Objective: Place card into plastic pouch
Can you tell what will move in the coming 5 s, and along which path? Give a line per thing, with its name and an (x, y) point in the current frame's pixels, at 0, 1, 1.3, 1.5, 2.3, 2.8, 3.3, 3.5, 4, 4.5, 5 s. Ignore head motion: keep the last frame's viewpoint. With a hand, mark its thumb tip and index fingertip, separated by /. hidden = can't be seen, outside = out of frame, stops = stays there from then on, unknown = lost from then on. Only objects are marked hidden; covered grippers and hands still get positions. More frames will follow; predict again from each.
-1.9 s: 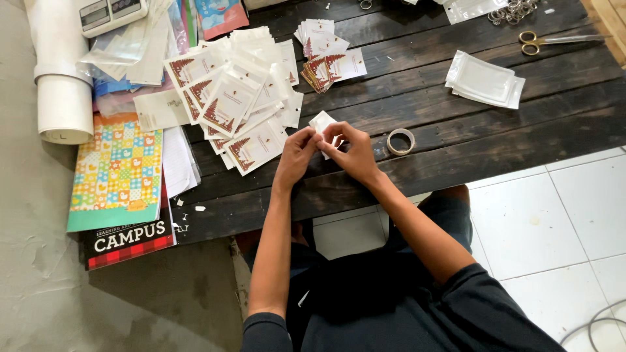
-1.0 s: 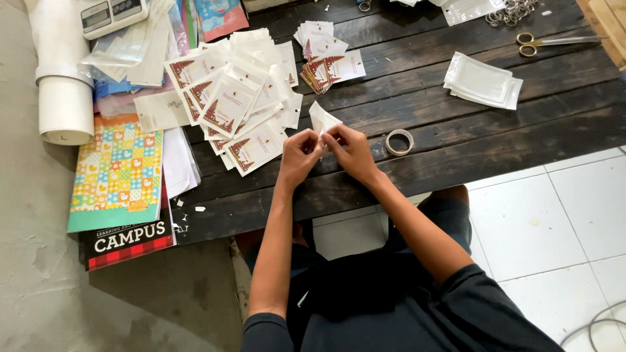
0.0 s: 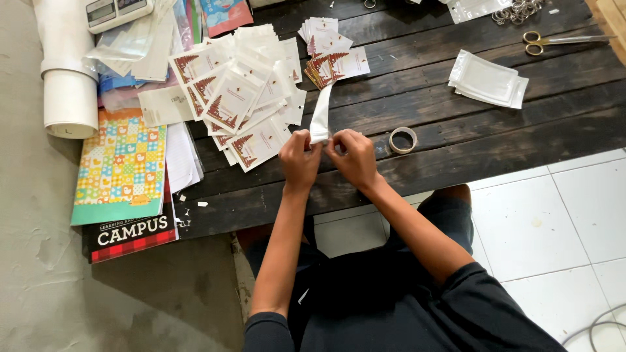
clear plastic pouch with white backing: (321, 114) (299, 126) (283, 127) (286, 128) (261, 132) (252, 133) (259, 133) (262, 131) (264, 132) stops
white card with red temple print: (348, 64) (348, 64) (348, 64) (348, 64) (346, 67) (346, 107) (313, 149) (316, 146) (320, 140) stops
left hand: (317, 136)/(311, 143) (312, 131)/(290, 118) (296, 124)/(281, 110) (297, 125)/(291, 111) (254, 143)/(270, 115) (246, 145)/(254, 116) (261, 146)/(265, 113) (265, 147)/(268, 111) stops
right hand: (331, 138)/(335, 147) (313, 138)/(310, 137) (311, 138)/(315, 138) (314, 138)/(319, 142) (352, 66)/(374, 53) (353, 109)/(358, 112) (321, 149)/(321, 148) (324, 145)/(323, 143) (327, 138)/(327, 137) stops

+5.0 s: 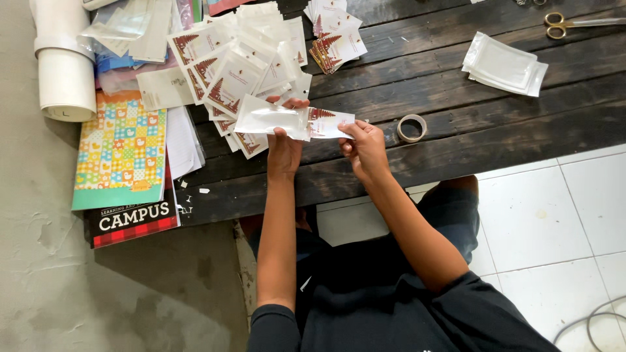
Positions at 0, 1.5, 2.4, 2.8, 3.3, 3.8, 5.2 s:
clear plastic pouch with white backing: (273, 117) (282, 115) (291, 106) (293, 100) (267, 88) (218, 108) (218, 108)
white card with red temple print: (331, 124) (307, 131) (296, 109) (291, 95) (263, 84) (212, 111) (212, 111)
clear plastic pouch with white backing: (500, 61) (500, 61) (500, 61) (500, 61) (500, 61) (500, 61) (309, 109)
left hand: (273, 132)/(275, 97) (291, 146)/(319, 115) (284, 110)/(337, 125) (298, 116)/(330, 109) (296, 103)/(308, 123) (277, 95)/(286, 113) (284, 105)/(320, 102)
right hand: (338, 123)/(339, 125) (312, 132)/(313, 133) (311, 136)/(319, 139) (306, 124)/(316, 122) (325, 135)/(321, 131) (373, 119)/(369, 113) (332, 131)/(318, 129)

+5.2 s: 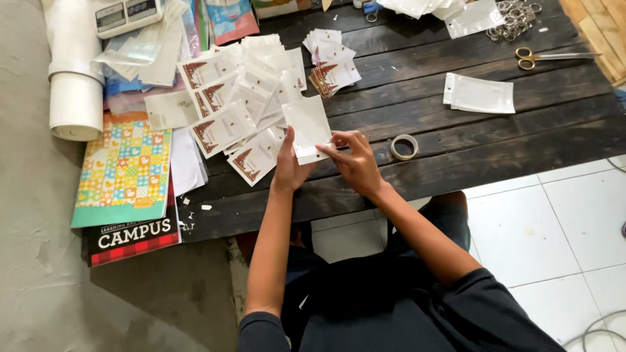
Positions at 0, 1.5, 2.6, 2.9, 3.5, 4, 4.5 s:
clear plastic pouch with white backing: (309, 129) (295, 128) (270, 126) stops
white card with red temple print: (339, 74) (339, 74) (359, 87) (323, 149) (320, 147) (319, 141) (318, 139)
left hand: (286, 125)/(320, 123) (269, 129)/(311, 116) (250, 134)/(291, 114) (255, 140)/(286, 116) (259, 144)/(290, 114) (261, 143)/(286, 112) (258, 134)/(293, 114)
right hand: (331, 149)/(318, 147) (334, 139)/(333, 150) (366, 96)/(372, 101) (332, 156)/(339, 155) (330, 155)/(333, 154) (327, 148)/(334, 150) (328, 146)/(332, 148)

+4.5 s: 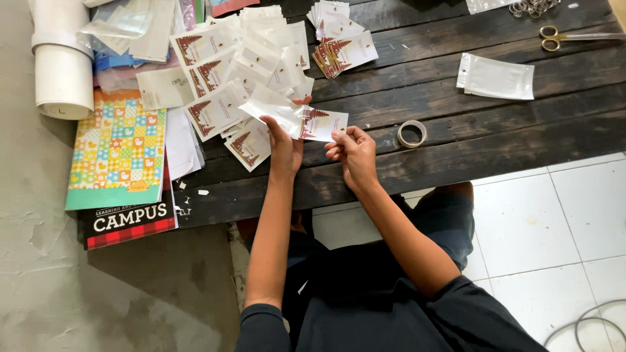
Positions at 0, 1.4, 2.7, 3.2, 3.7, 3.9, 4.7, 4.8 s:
clear plastic pouch with white backing: (271, 110) (269, 108) (272, 106) (272, 103) (279, 104) (272, 101) (291, 103) (292, 102)
white card with red temple print: (324, 125) (313, 135) (313, 133) (313, 137) (312, 130) (303, 127) (300, 116) (300, 114)
left hand: (259, 119)/(297, 97) (282, 118)/(301, 92) (270, 121)/(305, 101) (267, 119)/(312, 101) (279, 119)/(322, 104) (263, 118)/(312, 101) (277, 114)/(318, 98) (275, 114)/(318, 96)
right hand: (334, 132)/(337, 134) (317, 144)/(321, 143) (314, 133)/(316, 142) (313, 141)/(315, 154) (310, 136)/(310, 147) (305, 138)/(306, 142) (311, 137)/(336, 124) (310, 134)/(340, 110)

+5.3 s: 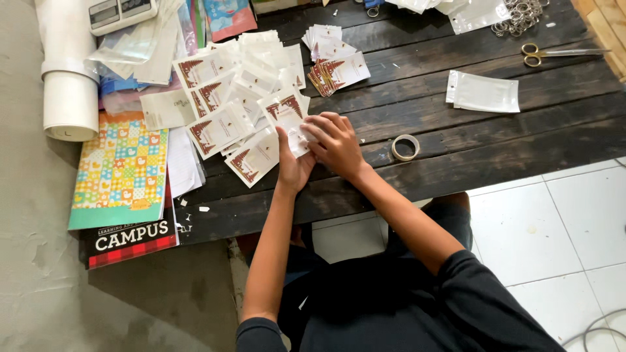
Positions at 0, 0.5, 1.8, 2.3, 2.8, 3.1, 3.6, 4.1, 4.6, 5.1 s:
clear plastic pouch with white backing: (291, 121) (288, 124) (249, 127) (241, 132) stops
white card with red temple print: (291, 118) (287, 120) (242, 126) (234, 130) stops
clear plastic pouch with white backing: (486, 93) (486, 93) (486, 93) (478, 88) (365, 106) (312, 121) (305, 126) (304, 128) (293, 123) (282, 127)
left hand: (276, 130)/(316, 121) (277, 126)/(318, 121) (253, 129)/(288, 111) (295, 127)/(309, 124) (326, 138)/(330, 134) (297, 128)/(332, 121) (306, 139)/(311, 114) (305, 142)/(310, 112) (298, 141)/(310, 112) (295, 137)/(299, 113)
right hand: (304, 140)/(300, 127) (305, 141)/(303, 127) (344, 128)/(340, 127) (452, 89)/(462, 84) (369, 109)/(367, 114) (329, 142)/(321, 140) (336, 141)/(330, 127) (346, 138)/(342, 122) (345, 139)/(335, 134) (357, 85)/(354, 81)

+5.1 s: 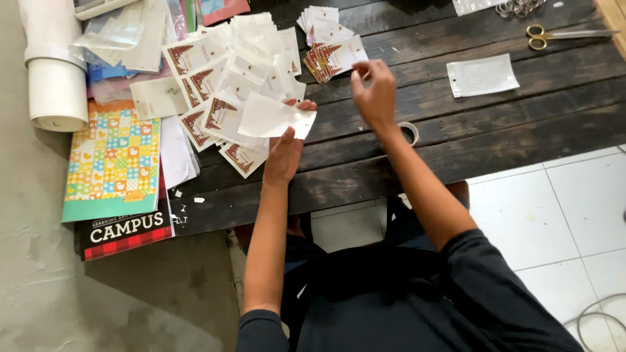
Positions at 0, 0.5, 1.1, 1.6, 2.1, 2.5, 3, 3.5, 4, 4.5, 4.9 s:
clear plastic pouch with white backing: (277, 117) (265, 117) (263, 119) (266, 118) (268, 121) (276, 124) (280, 126) (280, 124) (278, 113) (271, 118) (270, 121)
white card with red temple print: (345, 55) (343, 58) (361, 36) (385, 43) (332, 140) (331, 134) (333, 131) (320, 135) (300, 133) (296, 135) (294, 137)
white card with red temple print: hidden hidden (340, 37) (359, 43) stops
left hand: (291, 127)/(295, 102) (280, 130)/(286, 103) (276, 133)/(284, 101) (276, 133)/(284, 99) (281, 146)/(277, 97) (295, 158)/(285, 99) (306, 156)/(290, 101) (303, 153)/(291, 102) (293, 143)/(313, 115) (275, 127)/(304, 107) (255, 129)/(300, 111)
right hand: (355, 72)/(352, 68) (337, 65)/(371, 50) (369, 39)/(373, 53) (385, 52)/(384, 53) (339, 135)/(340, 142) (340, 131)/(343, 138) (344, 127)/(343, 132) (326, 135)/(323, 137) (306, 141)/(305, 150) (302, 142)/(303, 153) (306, 153)/(309, 152)

